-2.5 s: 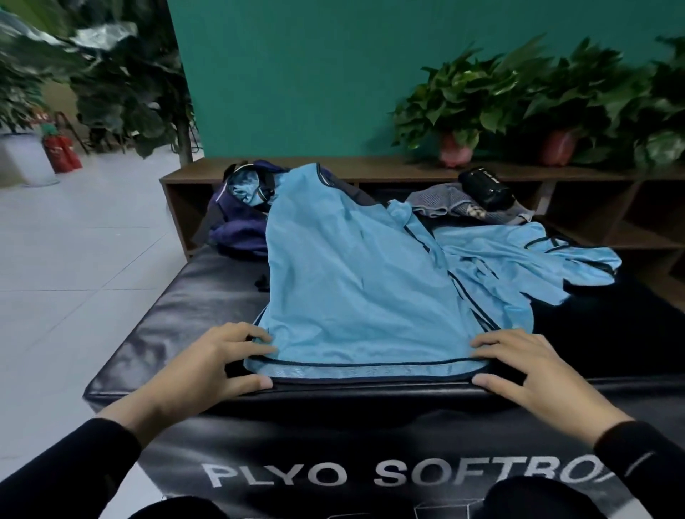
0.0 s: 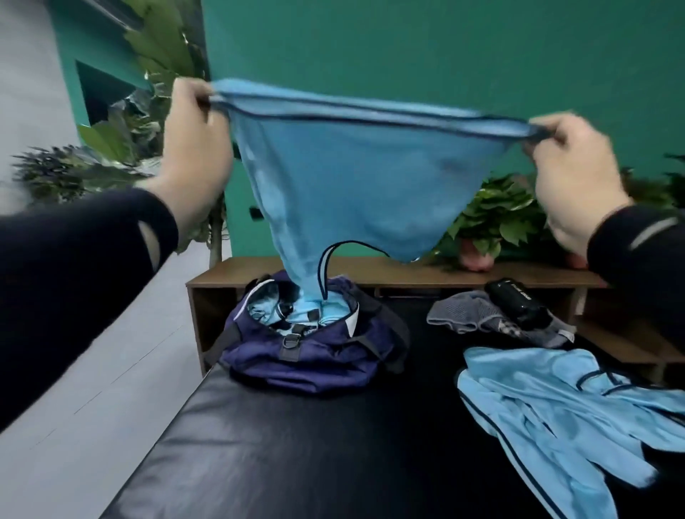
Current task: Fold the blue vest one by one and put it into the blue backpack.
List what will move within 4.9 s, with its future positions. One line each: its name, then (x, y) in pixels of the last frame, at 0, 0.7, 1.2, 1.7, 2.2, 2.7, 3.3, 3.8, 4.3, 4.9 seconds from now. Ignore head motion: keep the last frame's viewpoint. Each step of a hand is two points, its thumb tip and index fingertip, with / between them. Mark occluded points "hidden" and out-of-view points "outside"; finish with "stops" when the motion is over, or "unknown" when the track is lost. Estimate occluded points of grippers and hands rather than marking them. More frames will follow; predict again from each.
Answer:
light blue vest with black trim: (359, 177) (361, 443) outside (358, 392) (355, 402) (355, 397) (367, 381) (392, 444) (373, 462) (345, 463)
left hand: (210, 97)/(216, 91) outside/(235, 508) (174, 504)/(205, 516) (260, 300)/(257, 306) (370, 467)/(367, 442) (244, 467)/(256, 432) (191, 313)/(203, 316) (203, 303)/(198, 309) (342, 378)/(350, 375) (435, 458)/(403, 498)
right hand: (548, 149)/(526, 127) outside outside (461, 317)/(463, 319) (387, 456)/(379, 428) (461, 466)/(448, 440) (528, 307)/(513, 313) (540, 291)/(530, 302) (424, 374)/(438, 389) (462, 448)/(474, 466)

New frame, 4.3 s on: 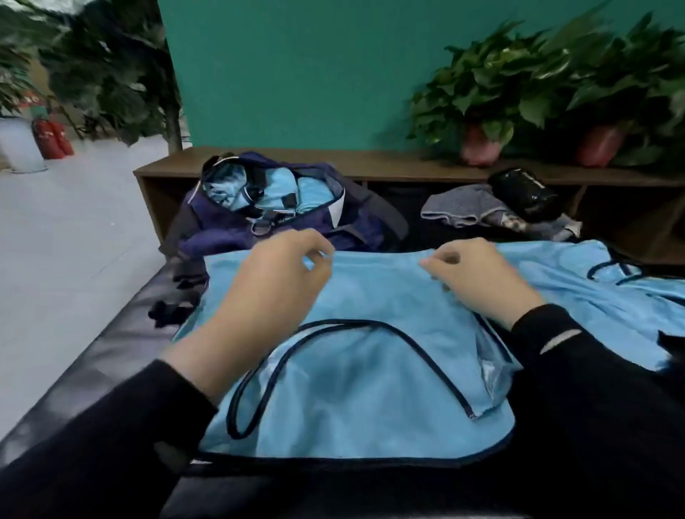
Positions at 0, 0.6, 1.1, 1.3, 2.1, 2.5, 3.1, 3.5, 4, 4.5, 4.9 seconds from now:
light blue vest with black trim: (359, 353) (330, 358) (322, 358) (325, 356) (322, 355) (320, 355) (349, 337) (336, 360) (329, 363) (335, 362) (341, 362)
left hand: (323, 260)/(334, 258) (435, 347)/(395, 388) (417, 303)/(435, 316) (425, 309)/(438, 322) (429, 377)/(429, 338) (454, 410)/(453, 370) (181, 355)/(171, 359) (169, 375)/(162, 397) (204, 363)/(150, 410) (219, 374)/(219, 384) (215, 366)/(219, 346)
right hand: (423, 260)/(437, 278) (467, 336)/(480, 355) (457, 339)/(456, 307) (466, 327)/(463, 310) (487, 400)/(474, 385) (469, 424)/(479, 435) (258, 395)/(248, 362) (205, 452)/(211, 398) (229, 382)/(214, 368) (245, 392)/(227, 332) (242, 393)/(227, 325)

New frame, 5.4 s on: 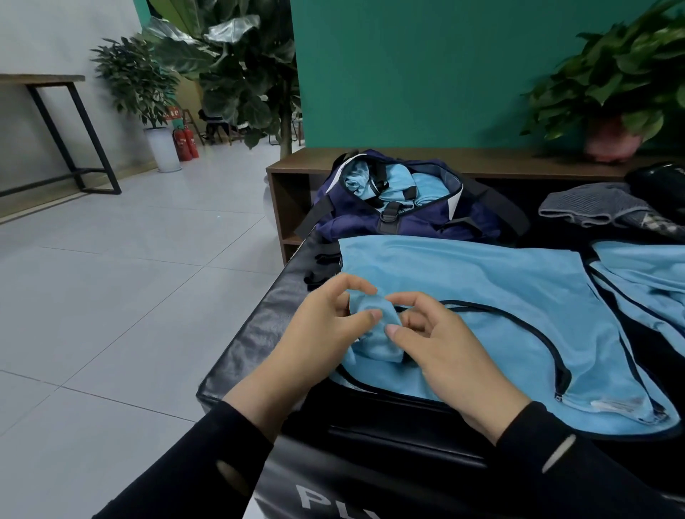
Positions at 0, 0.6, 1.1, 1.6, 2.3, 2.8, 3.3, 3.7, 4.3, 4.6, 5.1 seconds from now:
light blue vest with black trim: (492, 326) (486, 327) (478, 324) (473, 332) (494, 364) (441, 331) (449, 334) (446, 336) (449, 328) (497, 336) (541, 349)
left hand: (379, 312)/(377, 296) (339, 320)/(344, 306) (342, 342)/(354, 332) (352, 370)/(361, 324) (336, 329)/(340, 338) (330, 293)/(319, 275) (462, 331)/(466, 303) (406, 322)/(401, 290) (370, 299)/(369, 302) (454, 332)/(411, 337) (439, 376)/(495, 362)
right hand: (384, 323)/(379, 303) (372, 353)/(375, 345) (398, 379)/(374, 351) (624, 476)/(580, 396) (667, 360)/(668, 351) (548, 300)/(557, 279) (476, 326)/(469, 300) (496, 316)/(504, 286) (483, 333)/(495, 339) (538, 290)/(526, 285) (591, 373)/(569, 364)

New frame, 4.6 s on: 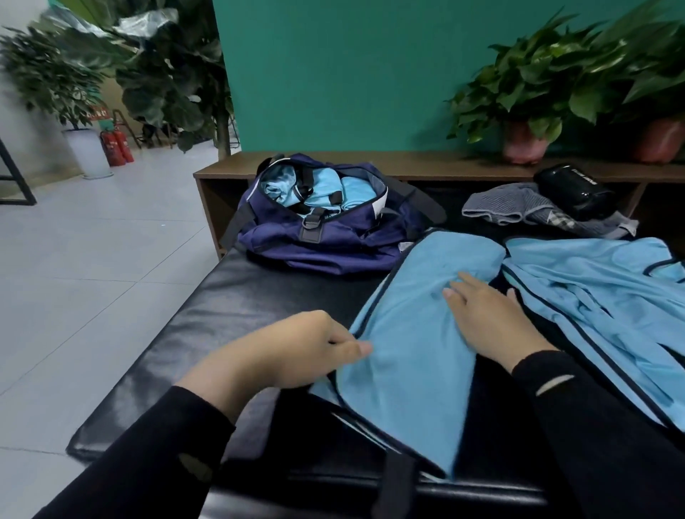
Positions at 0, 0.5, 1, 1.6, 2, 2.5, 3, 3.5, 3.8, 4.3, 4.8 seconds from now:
light blue vest with black trim: (412, 342) (446, 354) (469, 344) (470, 341) (462, 332) (464, 325) (459, 342) (455, 336) (452, 341) (460, 360) (459, 358)
left hand: (365, 343)/(321, 354) (352, 391)/(403, 372) (414, 393)/(403, 397) (393, 326)/(404, 313) (418, 408)/(427, 345) (408, 366)/(416, 370) (385, 314)/(384, 291) (434, 406)/(433, 341) (428, 410)/(431, 364) (422, 373)/(420, 335) (421, 387)/(424, 352)
right hand: (451, 292)/(444, 286) (493, 373)/(472, 366) (498, 499)/(489, 450) (559, 358)/(544, 360) (510, 442)/(483, 358) (516, 394)/(496, 382) (546, 340)/(539, 320) (509, 420)/(484, 346) (516, 402)/(502, 374) (521, 376)/(500, 342) (516, 405)/(498, 363)

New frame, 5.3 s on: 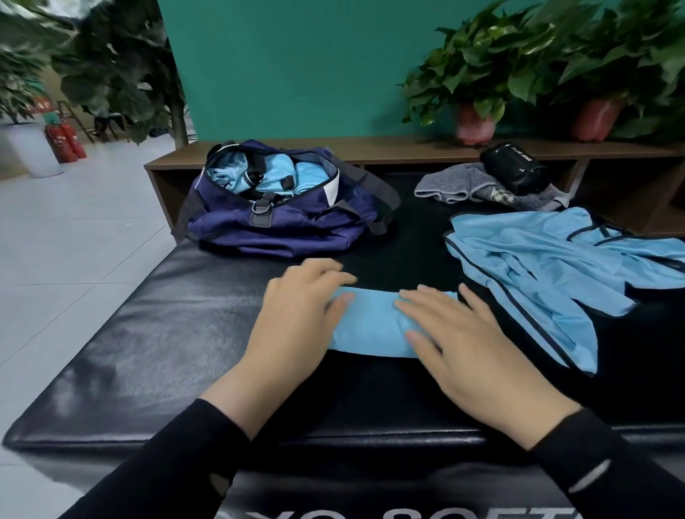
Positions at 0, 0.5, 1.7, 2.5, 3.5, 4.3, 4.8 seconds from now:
light blue vest with black trim: (380, 323) (377, 328) (267, 281) (314, 246) (268, 184) (270, 170) (270, 170)
dark blue backpack: (280, 203) (280, 203) (280, 203) (293, 215) (287, 217) (288, 216) (280, 205)
left hand: (353, 295)/(354, 281) (355, 347)/(357, 302) (243, 260)/(255, 257) (216, 165)/(213, 177) (215, 127)/(216, 153) (243, 137)/(235, 141) (413, 209)/(425, 210)
right hand: (410, 330)/(393, 301) (395, 353)/(388, 301) (259, 266)/(249, 265) (316, 233)/(305, 227) (270, 167)/(268, 163) (291, 139)/(284, 150) (392, 257)/(381, 257)

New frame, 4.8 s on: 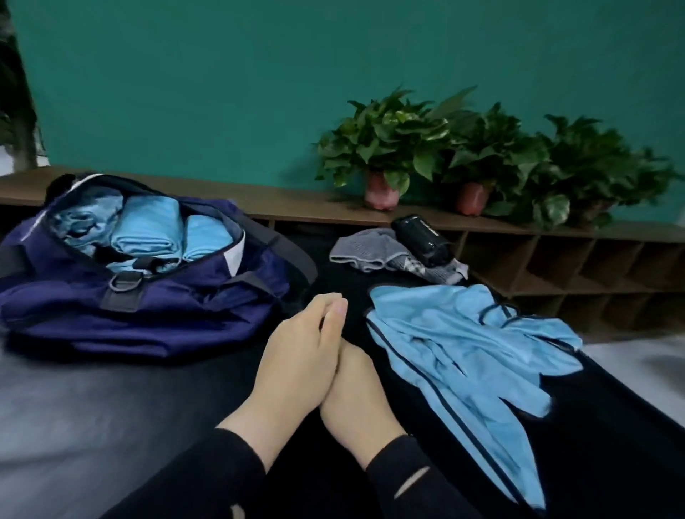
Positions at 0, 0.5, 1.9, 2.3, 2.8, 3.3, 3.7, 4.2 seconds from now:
light blue vest with black trim: (471, 353) (489, 353) (348, 486) outside outside outside outside outside
left hand: (340, 302)/(352, 299) (400, 377)/(390, 327) (148, 507)/(169, 518) outside/(290, 425) (181, 432)/(191, 448) (345, 373)/(319, 428) (122, 161)/(69, 246) (362, 311)/(350, 343)
right hand: (312, 358)/(298, 359) (447, 370)/(451, 355) (417, 430)/(408, 379) (417, 389)/(396, 396) (414, 474)/(409, 404) (446, 323)/(445, 362) (474, 225)/(460, 235) (412, 292)/(369, 257)

